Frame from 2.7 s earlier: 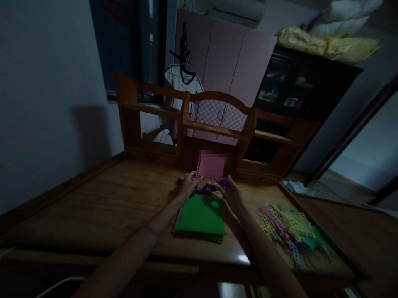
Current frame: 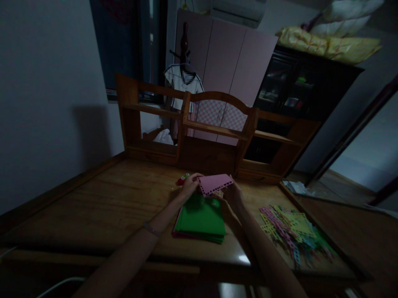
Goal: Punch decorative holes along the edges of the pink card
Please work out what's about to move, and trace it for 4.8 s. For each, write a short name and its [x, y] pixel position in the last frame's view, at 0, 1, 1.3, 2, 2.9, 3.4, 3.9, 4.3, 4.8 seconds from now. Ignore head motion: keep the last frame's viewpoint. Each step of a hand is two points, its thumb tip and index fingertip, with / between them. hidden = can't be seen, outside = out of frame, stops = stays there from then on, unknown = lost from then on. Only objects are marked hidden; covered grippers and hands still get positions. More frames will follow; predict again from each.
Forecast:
pink card: [216, 183] [213, 170] stops

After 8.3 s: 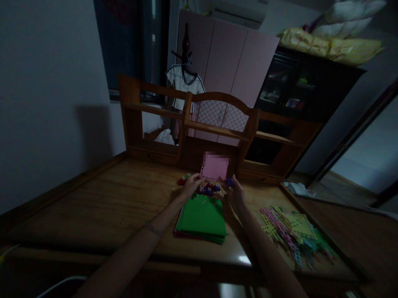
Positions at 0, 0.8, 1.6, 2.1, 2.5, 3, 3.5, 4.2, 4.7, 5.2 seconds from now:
pink card: [215, 166] [215, 167] [216, 167] [211, 168] [211, 168] [209, 167] [205, 163] stops
left hand: [205, 179]/[206, 177] [205, 179]/[206, 177] [206, 178]/[206, 177] [208, 179]/[206, 184] [207, 179]/[208, 187] [206, 178]/[207, 186] [203, 175]/[205, 182] stops
right hand: [233, 177]/[227, 178] [233, 177]/[228, 179] [232, 177]/[228, 178] [231, 177]/[228, 182] [231, 177]/[228, 182] [231, 178]/[226, 178] [221, 185]/[222, 179] [230, 179]/[224, 183] [221, 185]/[223, 180] [220, 186]/[222, 181]

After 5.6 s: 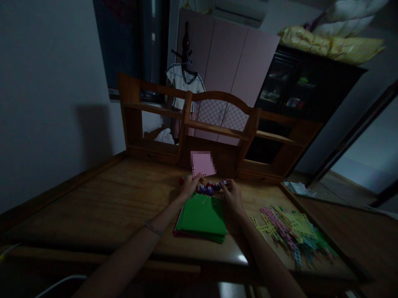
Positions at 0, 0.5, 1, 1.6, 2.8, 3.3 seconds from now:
pink card: [203, 164] [203, 163] [205, 163] [207, 165] [208, 168] [209, 169]

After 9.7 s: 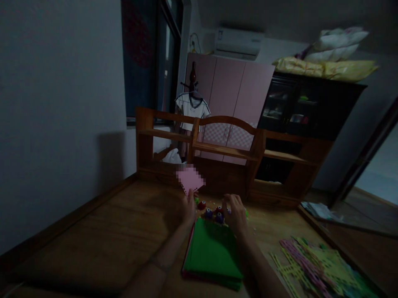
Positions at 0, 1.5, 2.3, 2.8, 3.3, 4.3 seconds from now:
pink card: [190, 179] hidden [210, 185] [211, 186] [216, 188] [217, 190]
right hand: [226, 203]/[224, 198] [223, 207]/[220, 198] [223, 207]/[221, 196] [224, 207]/[221, 197] [230, 202]/[227, 201] [232, 201]/[230, 204]

